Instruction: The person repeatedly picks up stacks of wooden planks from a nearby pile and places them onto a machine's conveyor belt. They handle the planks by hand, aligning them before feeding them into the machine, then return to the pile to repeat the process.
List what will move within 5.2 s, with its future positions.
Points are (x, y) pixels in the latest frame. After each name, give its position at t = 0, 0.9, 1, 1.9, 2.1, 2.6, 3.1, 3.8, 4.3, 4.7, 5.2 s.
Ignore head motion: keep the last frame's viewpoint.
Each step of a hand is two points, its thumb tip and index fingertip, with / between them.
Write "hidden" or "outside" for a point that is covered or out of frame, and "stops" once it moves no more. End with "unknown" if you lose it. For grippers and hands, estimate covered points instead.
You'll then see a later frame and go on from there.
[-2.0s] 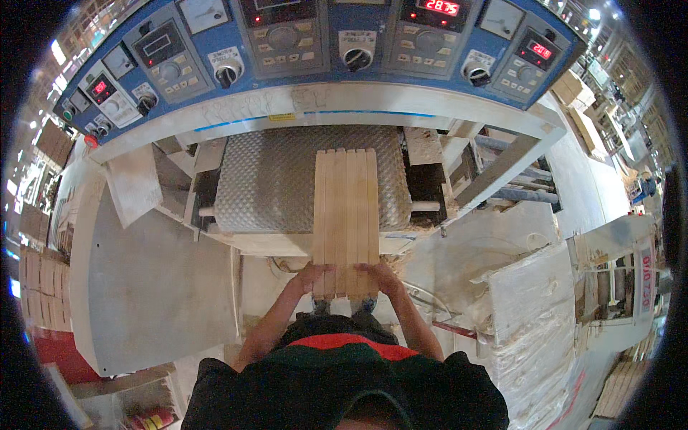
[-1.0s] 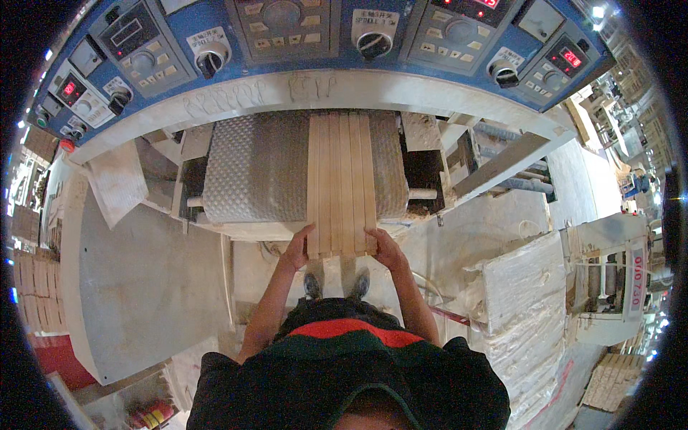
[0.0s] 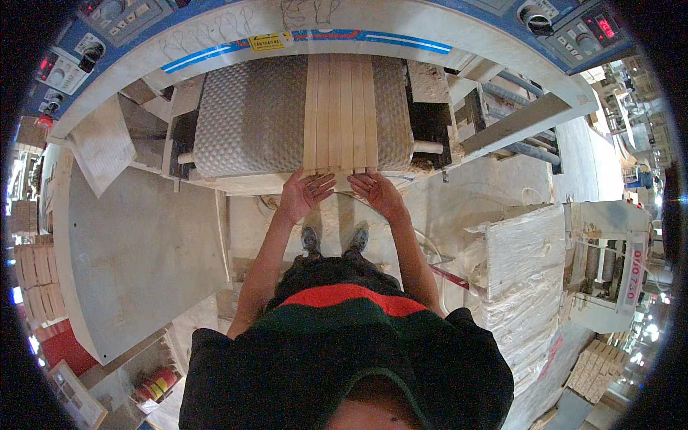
bundle of light wooden planks: (341, 107) (346, 93) (346, 93) (346, 93) (346, 93) hidden hidden hidden hidden hidden hidden
white paper slip: hidden hidden hidden (349, 337) (349, 337) (349, 337) (350, 339) (340, 344) (328, 338) (327, 335) (348, 311)
left hand: (300, 166)/(326, 172) (309, 196)/(317, 198) (308, 198)/(316, 200) (355, 244)/(351, 247) (371, 283)/(367, 281) (341, 319)/(333, 310) (340, 336)/(349, 324) (328, 337)/(340, 333) (319, 332)/(324, 337) (318, 325)/(327, 327) (351, 297)/(352, 293)
right hand: (372, 172)/(361, 173) (376, 206)/(361, 203) (377, 212)/(365, 208) (310, 354)/(310, 349) (296, 366)/(295, 362) (316, 377)/(311, 376) (334, 373)/(334, 380) (326, 365)/(314, 373) (326, 339)/(314, 336) (325, 328)/(322, 325) (334, 317)/(331, 317)

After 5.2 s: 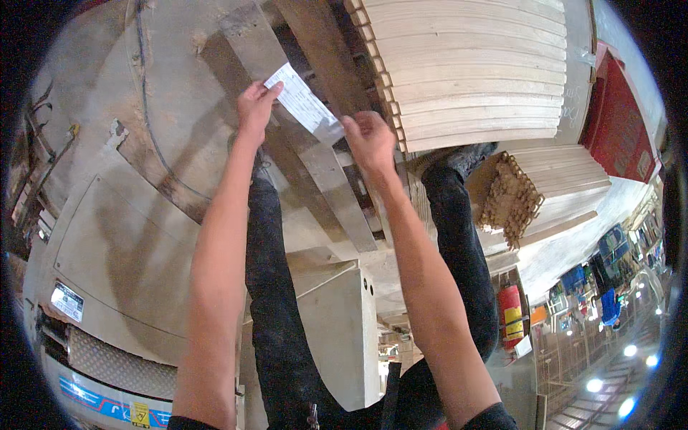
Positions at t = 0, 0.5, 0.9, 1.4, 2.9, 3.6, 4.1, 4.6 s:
white paper slip: (304, 104) (291, 75) (294, 73) (295, 72) (282, 88) (282, 87) (275, 78) (266, 80)
left hand: (281, 86)/(277, 83) (267, 69)/(247, 68) (270, 53)/(254, 51) (273, 45)/(263, 41) (241, 83)/(237, 82) (243, 83)/(237, 80) (233, 82)/(227, 79) (222, 89)/(219, 86)
right hand: (350, 120)/(360, 119) (541, 111)/(534, 114) (521, 100)/(518, 104) (462, 79)/(506, 86) stops

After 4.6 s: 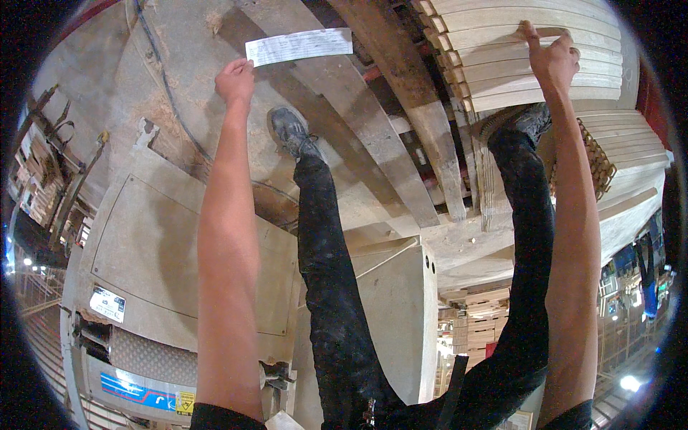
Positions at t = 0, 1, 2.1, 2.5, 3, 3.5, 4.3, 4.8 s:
white paper slip: (299, 45) (294, 47) (295, 47) (297, 42) (295, 41) (296, 38) (300, 50) (306, 58)
left hand: (251, 63)/(248, 61) (249, 67)/(244, 66) (248, 69)/(245, 68) (249, 64)/(246, 62) (247, 60)/(245, 58) (249, 57)/(246, 55) (258, 76)/(256, 76) (268, 94)/(268, 92)

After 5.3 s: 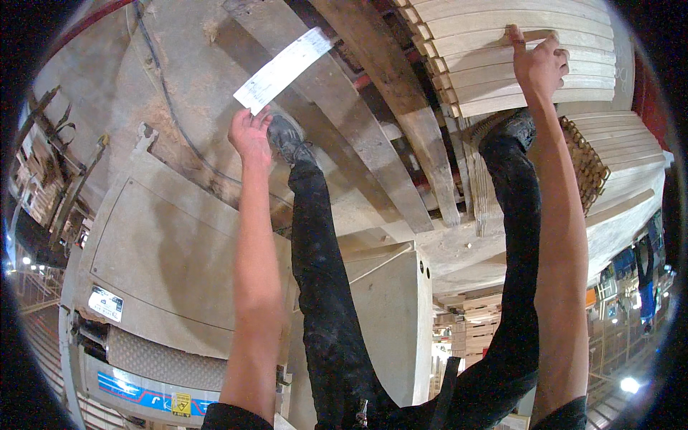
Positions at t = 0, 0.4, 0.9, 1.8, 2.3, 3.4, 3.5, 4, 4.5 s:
white paper slip: (282, 70) (292, 59) (304, 45) stops
left hand: (245, 110)/(249, 103) (258, 94)/(257, 92) (307, 84)/(297, 81) (434, 49)/(406, 58) (409, 58)/(397, 62) (415, 54)/(400, 59) (415, 52)/(400, 60) (414, 48)/(397, 57) (409, 52)/(399, 57)
right hand: (508, 26)/(554, 35) (510, 27)/(555, 34) (515, 30)/(556, 41) (599, 42)/(605, 41) (617, 62)/(612, 67) (608, 48)/(607, 50) (606, 47)/(607, 48) (596, 45)/(604, 47) (602, 56)/(603, 45)

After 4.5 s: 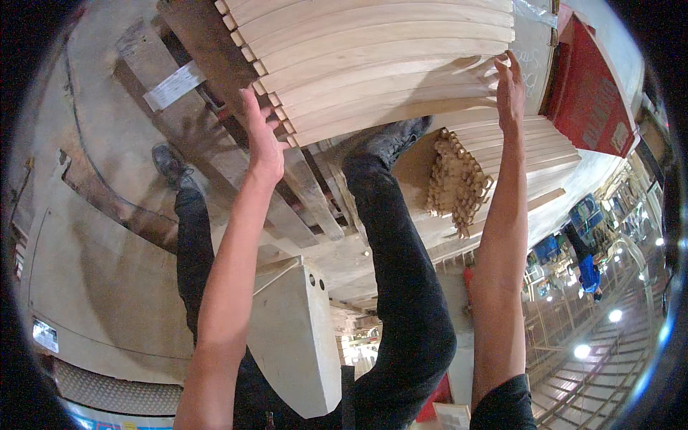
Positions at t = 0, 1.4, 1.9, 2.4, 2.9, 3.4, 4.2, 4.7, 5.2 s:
bundle of light wooden planks: (382, 86) (369, 83) (368, 83) (355, 97) (252, 163) (113, 376) (94, 386) (93, 394) (93, 404)
left hand: (242, 93)/(252, 90) (246, 72)/(276, 84) (247, 74)/(276, 79) (222, 102)/(251, 105) (146, 205)/(176, 197) (96, 391)/(108, 376) (69, 369)/(79, 359) (72, 376)/(84, 373) (73, 387)/(85, 394)
right hand: (494, 62)/(503, 51) (480, 39)/(504, 54) (478, 42)/(503, 49) (454, 49)/(479, 50) (377, 71)/(408, 57) (101, 367)/(89, 342) (96, 421)/(81, 397) unknown

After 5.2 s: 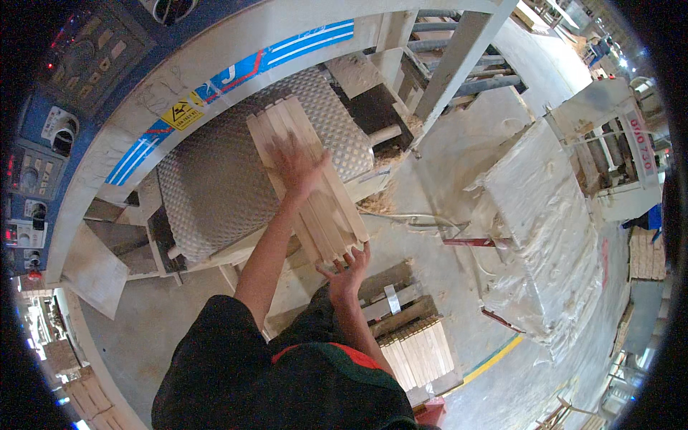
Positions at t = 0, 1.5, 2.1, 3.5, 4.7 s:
bundle of light wooden planks: (308, 181) (287, 142) (271, 123) hidden hidden
left hand: (325, 151)/(289, 129) (308, 139)/(283, 116) (319, 166)/(307, 140) (406, 330)/(401, 321) (414, 329)/(406, 320)
right hand: (357, 249)/(365, 243) (339, 234)/(333, 236) (398, 348)/(395, 348) (424, 380)/(424, 381) (431, 375)/(428, 376)

